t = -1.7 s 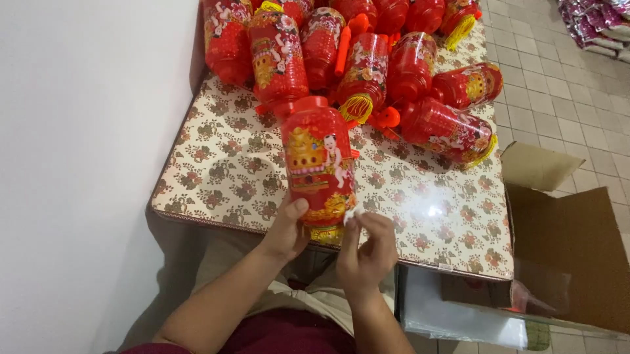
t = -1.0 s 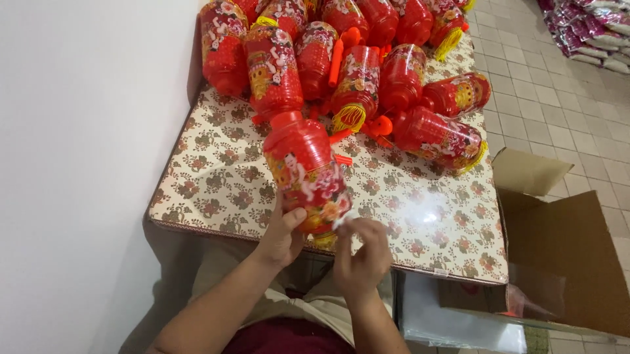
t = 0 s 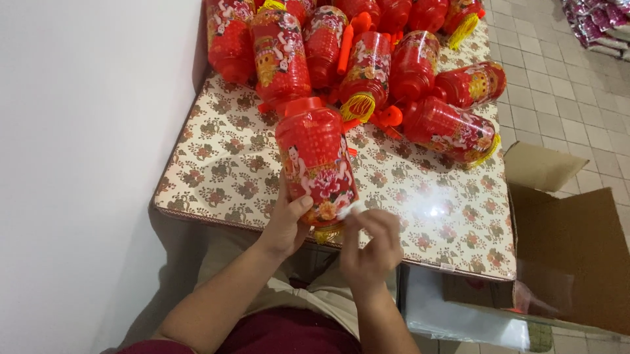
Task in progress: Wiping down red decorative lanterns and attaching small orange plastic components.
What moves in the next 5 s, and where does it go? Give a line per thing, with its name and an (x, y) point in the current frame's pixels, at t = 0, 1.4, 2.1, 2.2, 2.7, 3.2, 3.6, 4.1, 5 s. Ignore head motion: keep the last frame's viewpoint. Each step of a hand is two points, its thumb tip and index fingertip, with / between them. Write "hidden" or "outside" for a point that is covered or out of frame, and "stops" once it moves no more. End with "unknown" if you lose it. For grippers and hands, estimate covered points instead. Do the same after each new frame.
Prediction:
red decorative lantern with orange handle: (316, 165) (324, 202) (333, 171) (339, 159) (339, 99) (335, 120) (333, 122) (324, 111) (330, 124)
small white wipe: (349, 209) (371, 182) (392, 174) (393, 162) (432, 121) (376, 125) (369, 146) (351, 150) (370, 121)
left hand: (313, 199)/(302, 156) (314, 250)/(311, 172) (301, 219)/(323, 134) (323, 213)/(328, 120) (350, 150)/(331, 52) (339, 164)/(332, 80) (339, 164)/(327, 87) (330, 150)/(321, 75) (336, 166)/(326, 86)
right hand: (350, 217)/(354, 212) (378, 187)/(374, 181) (391, 175)/(388, 168) (395, 166)/(394, 157) (438, 138)/(442, 127) (379, 124)/(377, 125) (380, 138)/(368, 143) (356, 151)/(351, 163) (384, 121)/(371, 120)

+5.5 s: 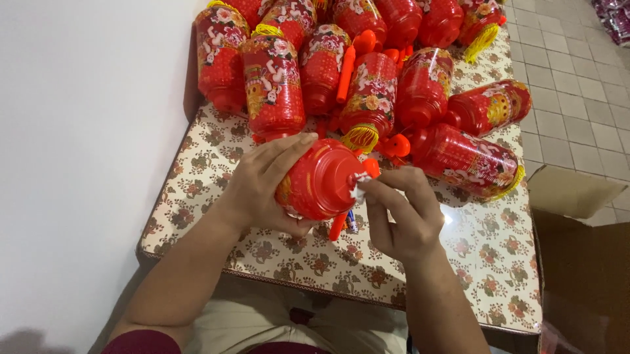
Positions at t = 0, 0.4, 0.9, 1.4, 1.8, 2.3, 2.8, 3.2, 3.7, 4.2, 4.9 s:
small white wipe: (358, 188) (352, 193) (359, 182) (349, 192) (363, 176) (361, 183) (355, 188) (360, 197) (364, 180) (369, 168) (359, 181)
left hand: (325, 222)/(311, 140) (328, 218)/(314, 142) (325, 207)/(306, 133) (330, 216)/(327, 148) (329, 218)/(331, 160) (330, 203)/(336, 167) (332, 190)/(319, 157) (331, 192)/(322, 162) (328, 196)/(319, 160) (334, 210)/(323, 160) (334, 214)/(338, 170)
right hand: (378, 185)/(360, 186) (369, 199)/(350, 195) (370, 187)/(360, 180) (356, 203)/(346, 199) (374, 179)/(362, 179) (370, 193)/(358, 195) (366, 200)/(353, 197) (381, 195)/(358, 194) (385, 191)/(361, 192) (397, 178)/(370, 179) (380, 183)/(356, 183)

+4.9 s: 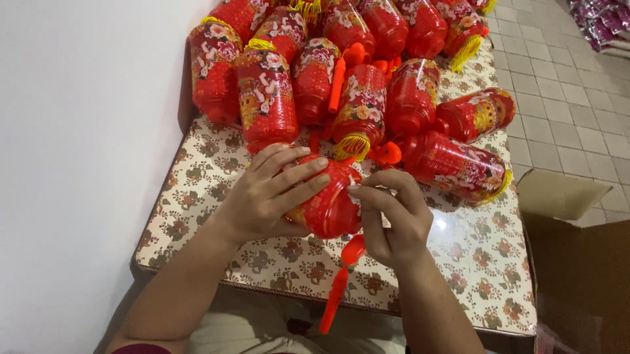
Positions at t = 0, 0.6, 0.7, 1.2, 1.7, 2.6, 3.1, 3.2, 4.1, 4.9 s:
small white wipe: (354, 190) (349, 196) (344, 204) (354, 190) (353, 199) (361, 180) (382, 182) (361, 193) (361, 187) (358, 196)
left hand: (330, 223)/(333, 180) (329, 224)/(334, 184) (328, 223)/(335, 184) (326, 233)/(330, 181) (324, 223)/(322, 172) (324, 220)/(314, 162) (326, 227)/(314, 160) (326, 225)/(315, 159) (322, 232)/(316, 163) (322, 233)/(323, 169)
right hand: (374, 191)/(351, 191) (352, 207)/(348, 204) (345, 219)/(339, 217) (370, 190)/(355, 187) (368, 198)/(356, 203) (369, 189)/(363, 180) (386, 185)/(383, 177) (368, 195)/(359, 187) (367, 199)/(361, 187) (364, 196)/(359, 193)

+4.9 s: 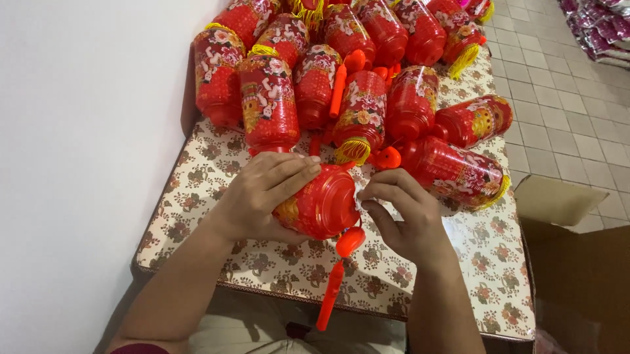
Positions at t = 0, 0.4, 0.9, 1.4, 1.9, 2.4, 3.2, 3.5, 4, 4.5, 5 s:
red decorative lantern with orange handle: (311, 201) (312, 212) (316, 209) (317, 201) (316, 201) (316, 200) (311, 201) (298, 229) (303, 234) (308, 231) (305, 237)
small white wipe: (358, 198) (360, 214) (366, 203) (362, 185) (362, 185) (362, 187) (354, 192) (351, 194) (342, 190) (357, 183) (350, 198)
left hand: (322, 233)/(324, 170) (317, 247)/(328, 182) (319, 243)/(328, 179) (322, 232)/(325, 174) (323, 232)/(324, 175) (324, 231)/(326, 174) (315, 244)/(320, 156) (311, 237)/(326, 178) (314, 224)/(332, 167) (306, 228)/(342, 165) (307, 234)/(340, 177)
right hand: (364, 198)/(359, 194) (363, 209)/(360, 214) (368, 200)/(369, 201) (367, 194)/(368, 191) (366, 193)/(368, 191) (364, 193)/(366, 192) (360, 198)/(360, 197) (355, 194)/(350, 194) (353, 194)/(341, 193) (365, 188)/(356, 176) (357, 200)/(350, 187)

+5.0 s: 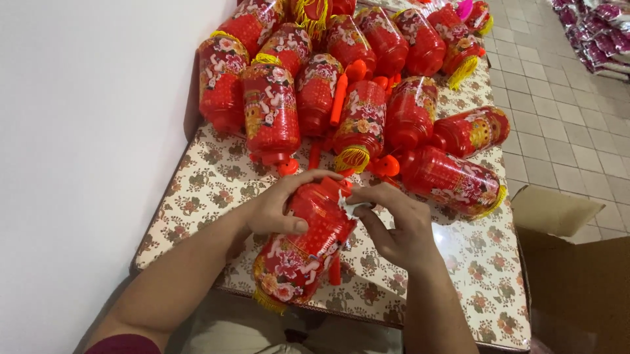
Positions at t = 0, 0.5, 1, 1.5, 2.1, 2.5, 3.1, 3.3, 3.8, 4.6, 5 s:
red decorative lantern with orange handle: (303, 242) (304, 238) (308, 238) (306, 240) (308, 238) (316, 232) (317, 216) (316, 216) (315, 228) (314, 221) (316, 221)
small white wipe: (348, 205) (355, 199) (346, 205) (359, 205) (357, 204) (350, 207) (354, 208) (355, 206) (351, 204) (340, 228) (329, 237)
left hand: (306, 239)/(339, 184) (308, 235)/(337, 179) (317, 244)/(339, 180) (310, 244)/(339, 181) (306, 246)/(334, 180) (314, 253)/(339, 172) (315, 247)/(329, 179) (318, 248)/(328, 179) (311, 263)/(327, 191) (314, 246)/(326, 181) (316, 250)/(327, 185)
right hand: (356, 207)/(348, 194) (359, 202)/(364, 173) (354, 204)/(352, 203) (357, 207)/(360, 206) (358, 201)/(357, 199) (352, 207)/(354, 205) (354, 210)/(353, 210) (354, 206)/(353, 205) (354, 202)/(350, 200) (342, 225)/(341, 227) (333, 237)/(335, 233)

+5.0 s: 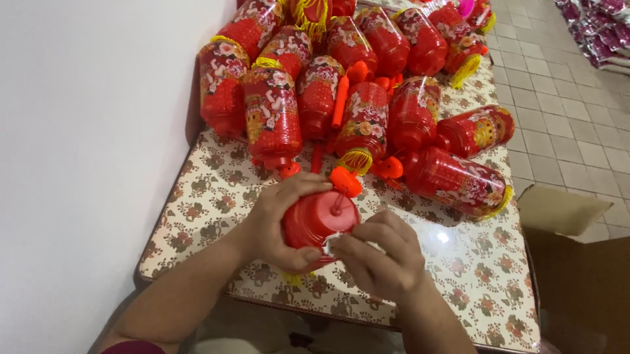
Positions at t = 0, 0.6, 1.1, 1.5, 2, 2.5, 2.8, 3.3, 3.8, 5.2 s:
red decorative lantern with orange handle: (318, 227) (320, 222) (322, 222) (318, 222) (317, 224) (303, 230) (307, 240) (305, 249) (308, 243) (240, 218)
small white wipe: (332, 244) (321, 240) (319, 236) (337, 240) (386, 184) (404, 178) (385, 189) (376, 195) (367, 202) (351, 222)
left hand: (319, 258)/(329, 190) (327, 265)/(325, 185) (329, 270)/(325, 186) (320, 278)/(319, 183) (311, 258)/(324, 179) (264, 212)/(318, 164) (298, 222)/(336, 176) (295, 233)/(338, 189) (298, 228)/(339, 184) (317, 234)/(330, 196)
right hand: (335, 243)/(338, 239) (325, 246)/(329, 237) (321, 243)/(327, 235) (341, 239)/(341, 237) (391, 191)/(387, 188) (408, 188)/(406, 181) (389, 194)/(387, 189) (359, 210)/(342, 183) (368, 204)/(357, 176) (337, 221)/(327, 210)

